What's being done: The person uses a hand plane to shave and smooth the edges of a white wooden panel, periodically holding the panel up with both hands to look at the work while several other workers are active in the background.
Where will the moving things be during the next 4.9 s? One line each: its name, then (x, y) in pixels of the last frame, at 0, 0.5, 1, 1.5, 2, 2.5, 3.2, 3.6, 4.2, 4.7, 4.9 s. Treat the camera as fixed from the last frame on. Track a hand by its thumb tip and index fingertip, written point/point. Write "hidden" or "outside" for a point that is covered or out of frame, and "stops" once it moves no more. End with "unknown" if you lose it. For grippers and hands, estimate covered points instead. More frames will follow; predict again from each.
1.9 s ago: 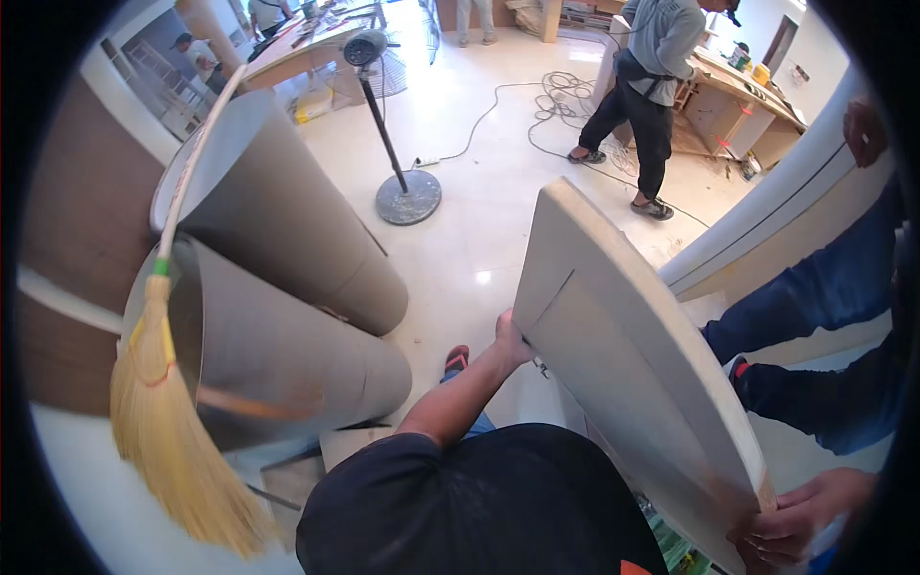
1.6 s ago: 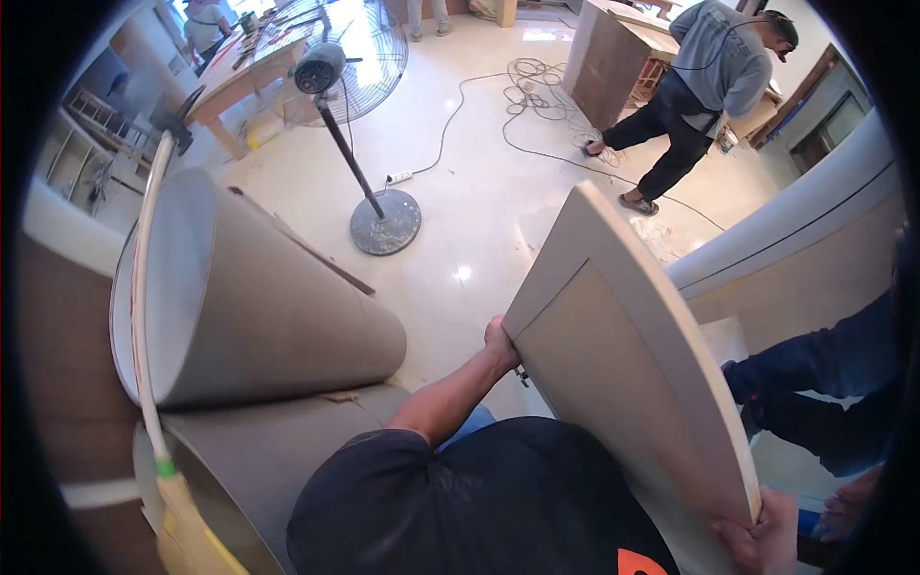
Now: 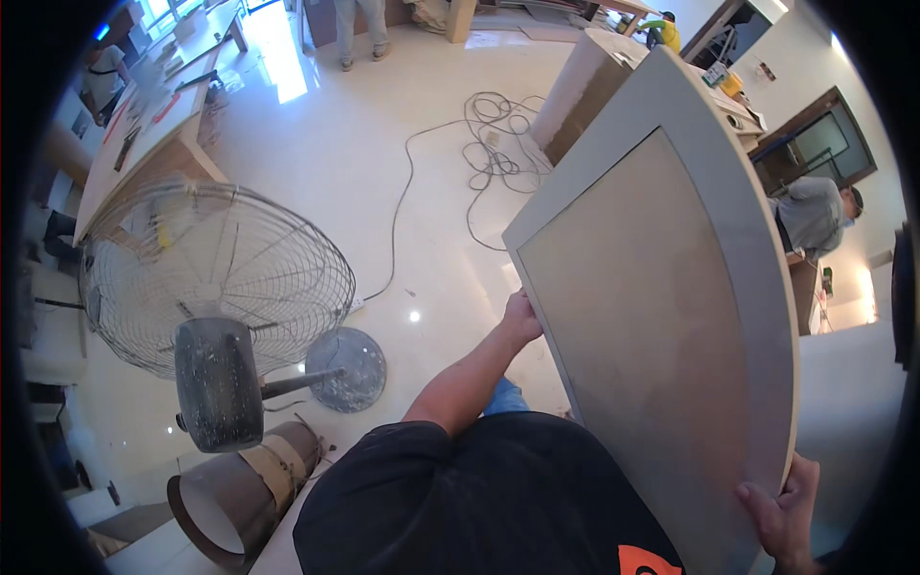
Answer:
white wooden cabinet door panel: (654, 302) (576, 154) (451, 130) (365, 92) (279, 92) (234, 97) (212, 63) (232, 137) (249, 140) (242, 133) (241, 126)
left hand: (534, 279)/(554, 273) (489, 189)/(509, 186) (356, 189)/(369, 200) (297, 194)/(307, 206) (281, 92)/(270, 86) (227, 109)/(222, 113) (203, 62)/(205, 63) (205, 70)/(205, 72) (214, 84)/(216, 84) stops
right hand: (744, 487)/(749, 462) (712, 197)/(704, 187) (534, 88)/(534, 81) (419, 63)/(424, 55) (305, 80)/(308, 75) (243, 86)/(247, 84) (284, 115)/(301, 121) (317, 136)/(324, 139) (336, 126)/(340, 127) (319, 107)/(329, 110) (308, 103)/(322, 103)

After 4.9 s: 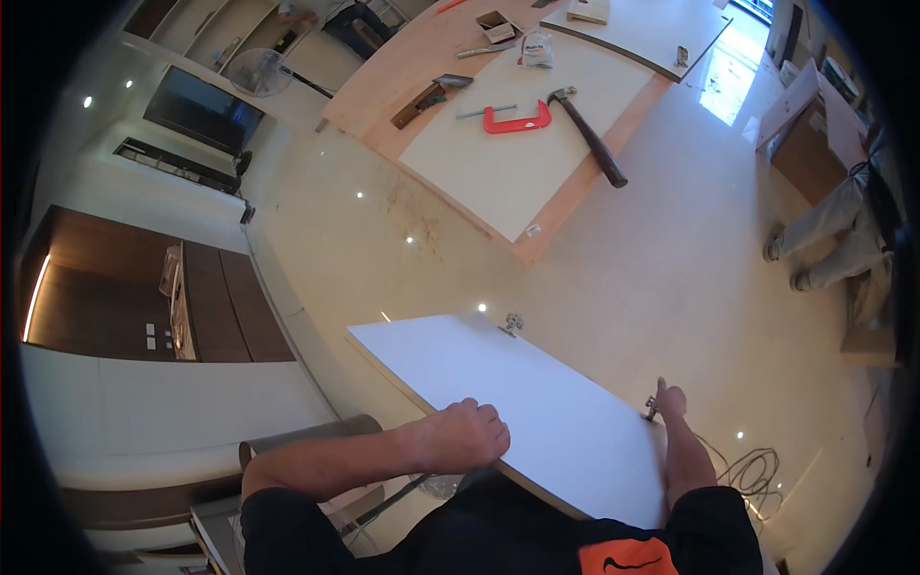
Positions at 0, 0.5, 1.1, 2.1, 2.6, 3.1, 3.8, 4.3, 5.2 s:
white wooden cabinet door panel: (520, 410) (482, 372) (433, 327) (460, 319) (456, 300) (433, 287) (445, 302) (440, 304) (460, 309)
left hand: (481, 444)/(490, 429) (446, 379)/(448, 377) (417, 326)/(419, 327) (460, 328)/(464, 329) (456, 311)/(457, 312) (421, 273)/(408, 290) (438, 299)/(441, 305) (438, 300)/(440, 305) (448, 309)/(449, 312)
right hand: (652, 377)/(662, 389) (551, 302)/(566, 276) (489, 193)/(512, 168) (494, 195)/(514, 171) (489, 202)/(513, 176) (487, 180)/(521, 164) (533, 189)/(538, 161) (490, 192)/(491, 166) (404, 138)/(378, 125)

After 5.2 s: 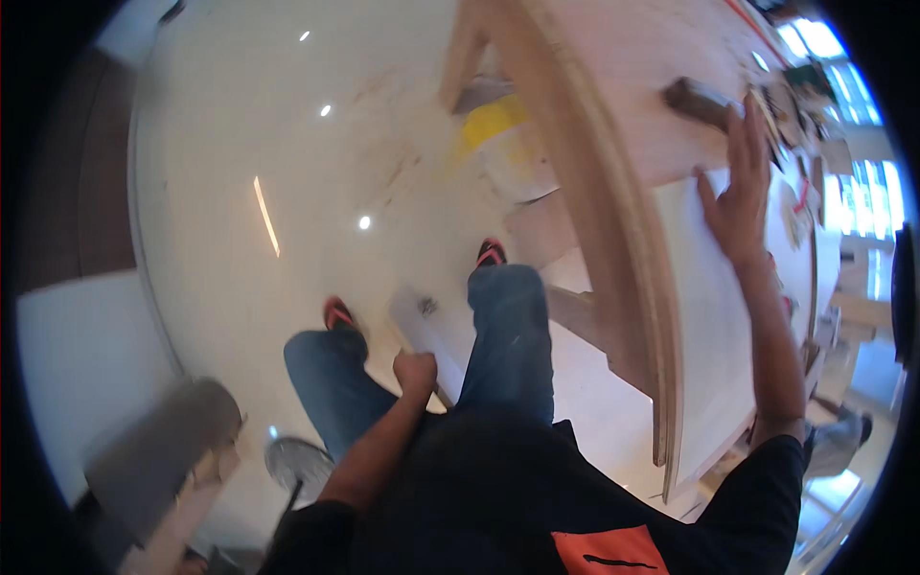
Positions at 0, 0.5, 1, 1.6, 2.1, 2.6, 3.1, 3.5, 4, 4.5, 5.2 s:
white wooden cabinet door panel: (434, 348) (418, 352) (409, 352) stops
wooden hand plane: (707, 106) (584, 95) (433, 114) (366, 327) (358, 334) (367, 337) (356, 358) (375, 318) (370, 349) (392, 308) (384, 330)
left hand: (427, 354)/(423, 353) (429, 363)/(405, 362) (295, 285)/(280, 271) (345, 321)/(348, 307) (356, 311)/(356, 312) (362, 311)/(363, 318) (352, 323)/(352, 327) (371, 291)/(371, 299) (357, 323)/(356, 328) (385, 286)/(382, 293) (375, 306)/(373, 313)

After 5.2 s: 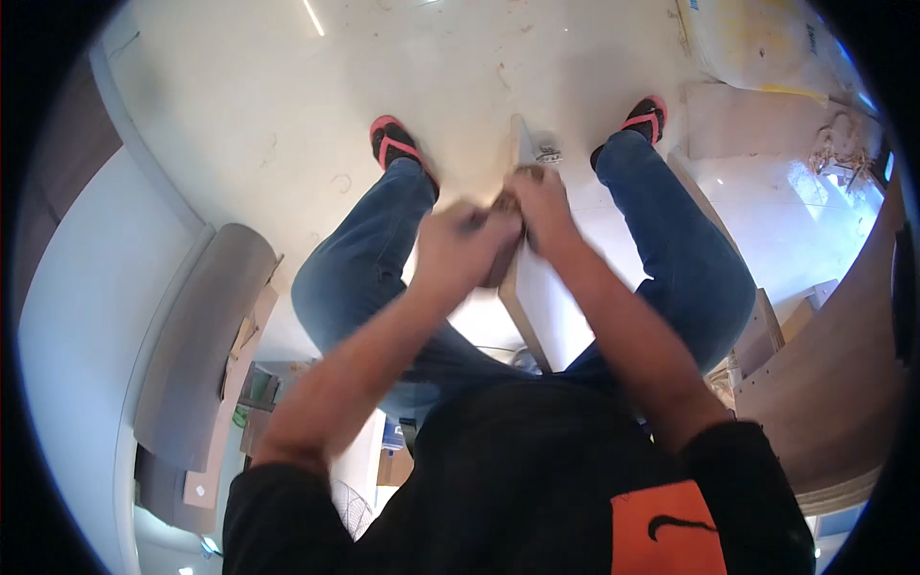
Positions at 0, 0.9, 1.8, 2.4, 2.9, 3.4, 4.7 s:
wooden hand plane: (503, 230) (506, 197) (522, 174) (516, 192) (519, 165) (495, 216) (403, 118)
left hand: (513, 226)/(501, 225) (515, 182)/(503, 190) (529, 151)/(518, 155) (522, 177)/(515, 182) (523, 146)/(513, 151) (497, 205)/(489, 210) (388, 109)/(390, 107)
right hand: (505, 177)/(520, 170) (505, 150)/(507, 152) (517, 132)/(519, 134) (515, 151)/(522, 149) (509, 123)/(508, 126) (496, 173)/(498, 178) (468, 149)/(496, 147)

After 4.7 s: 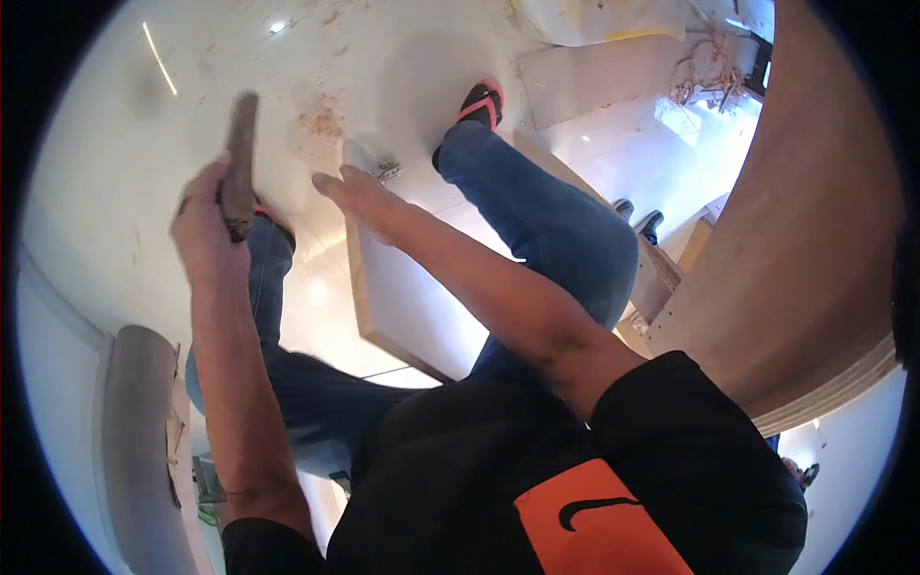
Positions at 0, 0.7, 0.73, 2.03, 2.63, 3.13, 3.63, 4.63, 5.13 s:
white wooden cabinet door panel: (400, 280) (366, 335) (367, 335) (386, 315) (381, 307) (392, 299) (401, 281) stops
wooden hand plane: (240, 165) (230, 128) (227, 128) (273, 203) (273, 212) (323, 285) (337, 258) (345, 281) (351, 346)
left hand: (222, 160)/(227, 156) (228, 111)/(226, 114) (225, 111)/(222, 115) (269, 183)/(272, 191) (275, 193)/(270, 208) (318, 262)/(316, 258) (342, 246)/(333, 251) (350, 269)/(345, 271) (351, 321)/(348, 316)
right hand: (314, 177)/(348, 165) (349, 302)/(350, 248) (350, 302)/(348, 251) (361, 279)/(361, 244) (357, 285)/(356, 245) (356, 197)/(341, 180) (311, 199)/(326, 214) (325, 201)/(340, 229) (322, 235)/(349, 254)

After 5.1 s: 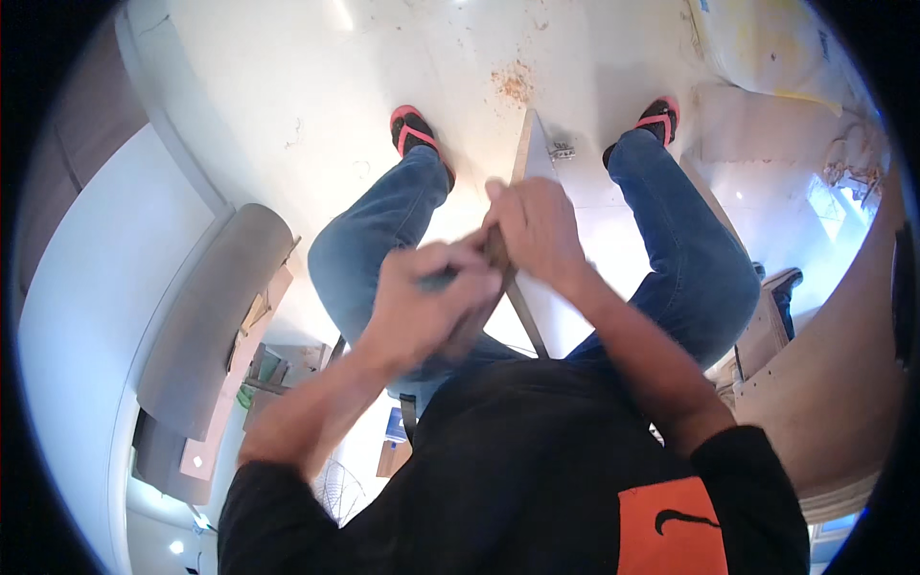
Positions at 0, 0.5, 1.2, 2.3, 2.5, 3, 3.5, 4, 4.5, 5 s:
wooden hand plane: (480, 280) (496, 225) (494, 245) (501, 212) (474, 282) (491, 171) (518, 160) (492, 251) (518, 155) (505, 164)
left hand: (494, 251)/(490, 250) (496, 218)/(494, 215) (500, 231)/(496, 229) (504, 206)/(498, 209) (484, 258)/(484, 253) (504, 158)/(496, 162) (522, 140)/(513, 144) (490, 240)/(486, 240) (537, 134)/(528, 140) (519, 146)/(511, 149)
right hand: (486, 176)/(502, 204) (485, 157)/(495, 180) (491, 172)/(505, 195) (495, 152)/(509, 177) (483, 190)/(497, 212) (531, 123)/(541, 127) (512, 120)/(513, 130) (498, 192)/(513, 195) (537, 122)/(535, 130) (522, 124)/(527, 129)

